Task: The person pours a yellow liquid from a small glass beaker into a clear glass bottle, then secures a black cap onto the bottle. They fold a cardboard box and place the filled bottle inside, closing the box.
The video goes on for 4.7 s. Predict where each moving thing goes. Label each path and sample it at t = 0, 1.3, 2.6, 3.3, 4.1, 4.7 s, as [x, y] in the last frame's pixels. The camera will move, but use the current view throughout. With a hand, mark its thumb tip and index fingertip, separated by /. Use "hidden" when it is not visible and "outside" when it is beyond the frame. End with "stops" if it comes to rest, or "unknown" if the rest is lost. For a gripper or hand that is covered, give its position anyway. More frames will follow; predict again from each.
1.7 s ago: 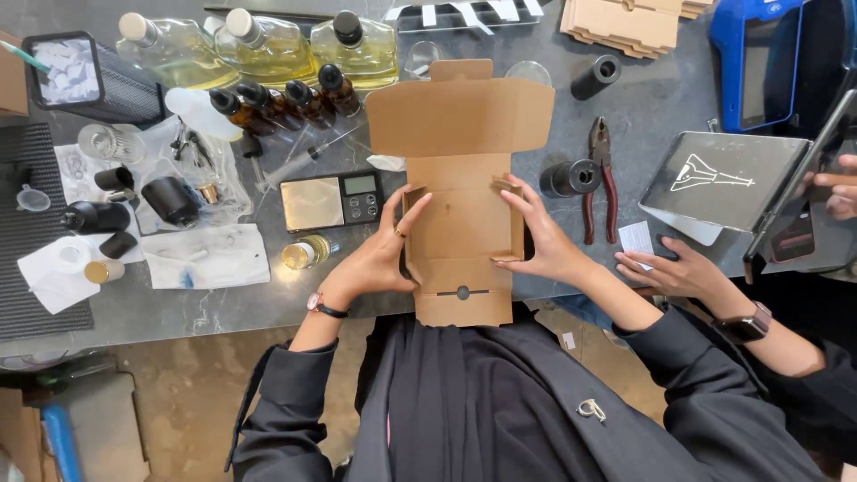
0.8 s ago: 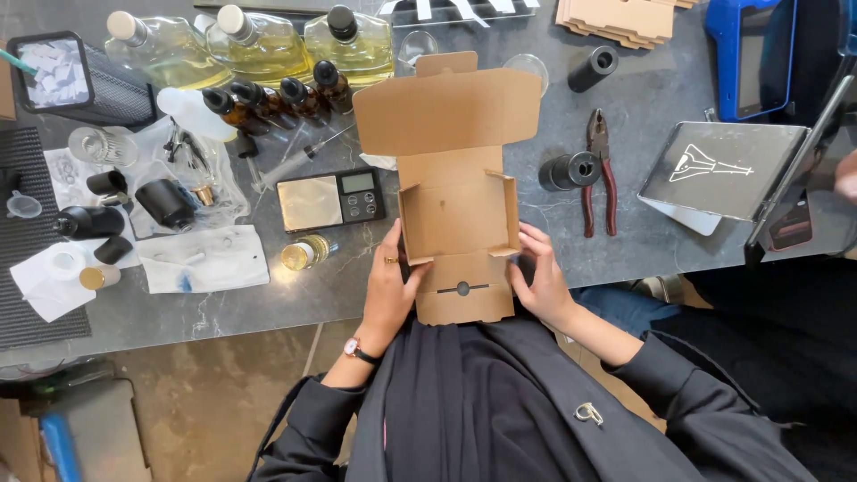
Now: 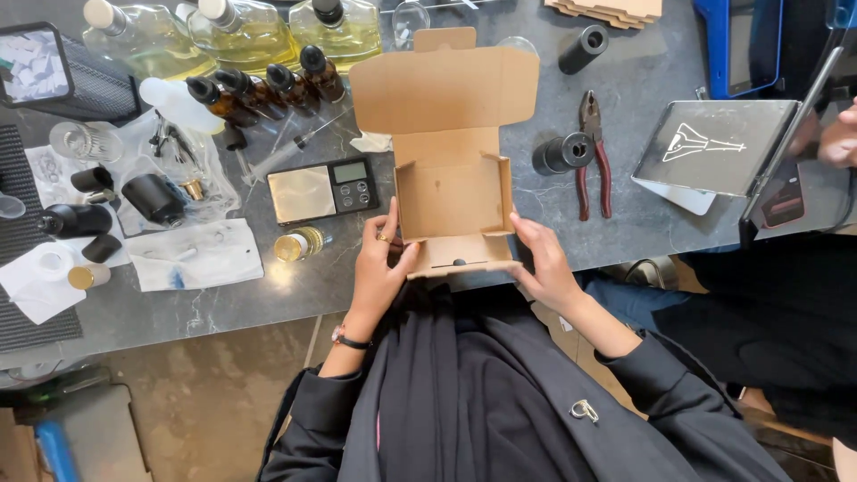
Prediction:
brown cardboard mailer box: [451, 187] [448, 166] stops
left hand: [413, 243]/[393, 202] [425, 235]/[397, 198] [421, 233]/[417, 232] [420, 233]/[416, 235] [353, 254]/[308, 235] [321, 244]/[282, 229]
right hand: [504, 264]/[516, 216] [497, 212]/[512, 198] [483, 234]/[486, 222] [482, 233]/[486, 224] [483, 234]/[487, 226] [489, 246]/[487, 228]

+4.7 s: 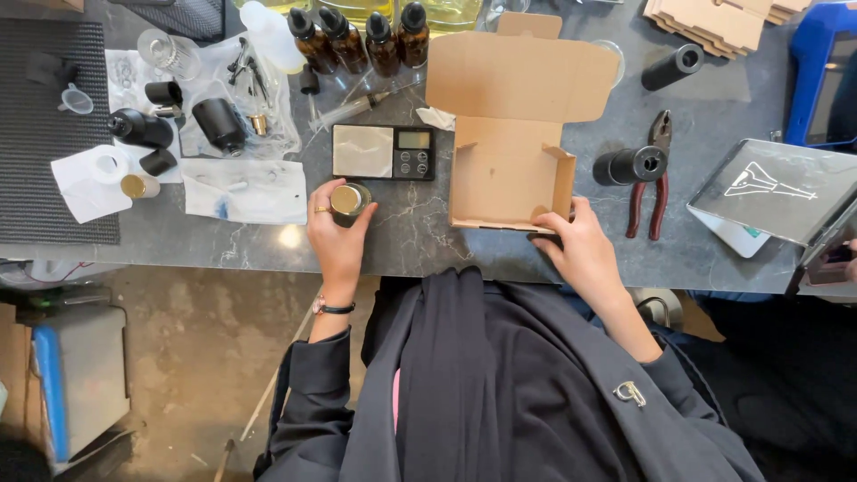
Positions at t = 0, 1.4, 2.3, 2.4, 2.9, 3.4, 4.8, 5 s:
brown cardboard mailer box: [509, 161] [511, 146] [511, 146] [511, 146] [513, 148] [511, 155] [509, 190] [509, 189]
small glass perfume bottle with gold-topped cap: [349, 202] [528, 192] [506, 197] stops
left hand: [375, 204]/[343, 182] [505, 188]/[508, 174] [479, 197]/[474, 188] [480, 194]/[473, 188] [481, 183]/[474, 174] [461, 160]/[448, 141] [455, 170]/[449, 146] [454, 171]/[448, 151]
right hand: [535, 244]/[537, 225] [528, 217]/[535, 175] [516, 225]/[519, 188] [517, 221]/[520, 184] [558, 187]/[577, 148] [581, 162]/[585, 139] [568, 166]/[573, 154] [567, 166]/[576, 161]

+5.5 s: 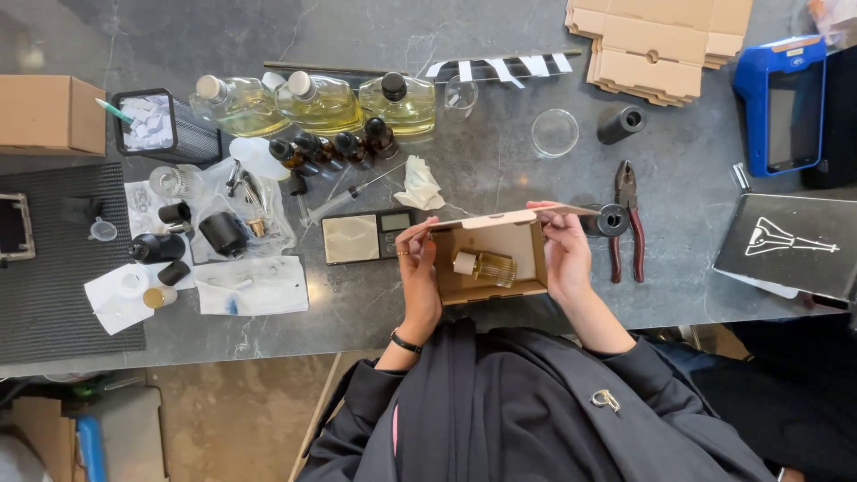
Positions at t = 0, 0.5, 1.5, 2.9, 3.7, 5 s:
left hand: [429, 241]/[420, 229] [407, 248]/[424, 227] [436, 254]/[431, 227] [428, 249]/[443, 238] [456, 281]/[464, 235] [478, 302]/[490, 230]
right hand: [547, 225]/[545, 205] [578, 217]/[550, 203] [545, 230]/[530, 204] [562, 229]/[536, 228] [540, 258]/[515, 232] [495, 301]/[491, 233]

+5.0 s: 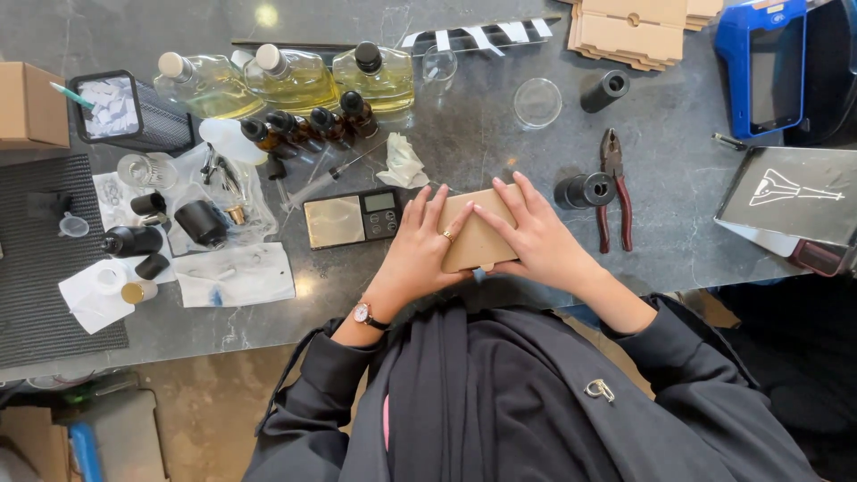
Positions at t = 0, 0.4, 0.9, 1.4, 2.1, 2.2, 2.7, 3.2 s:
left hand: [466, 280]/[474, 205] [488, 274]/[467, 201] [490, 276]/[471, 200] [479, 284]/[472, 201] [471, 276]/[466, 198] [471, 275]/[464, 198] [477, 281]/[430, 204] [444, 271]/[408, 235]
right hand: [482, 277]/[475, 208] [483, 263]/[475, 205] [479, 259]/[472, 203] [476, 276]/[472, 205] [473, 284]/[465, 206] [474, 289]/[464, 207] [486, 288]/[511, 192] [528, 245]/[541, 197]

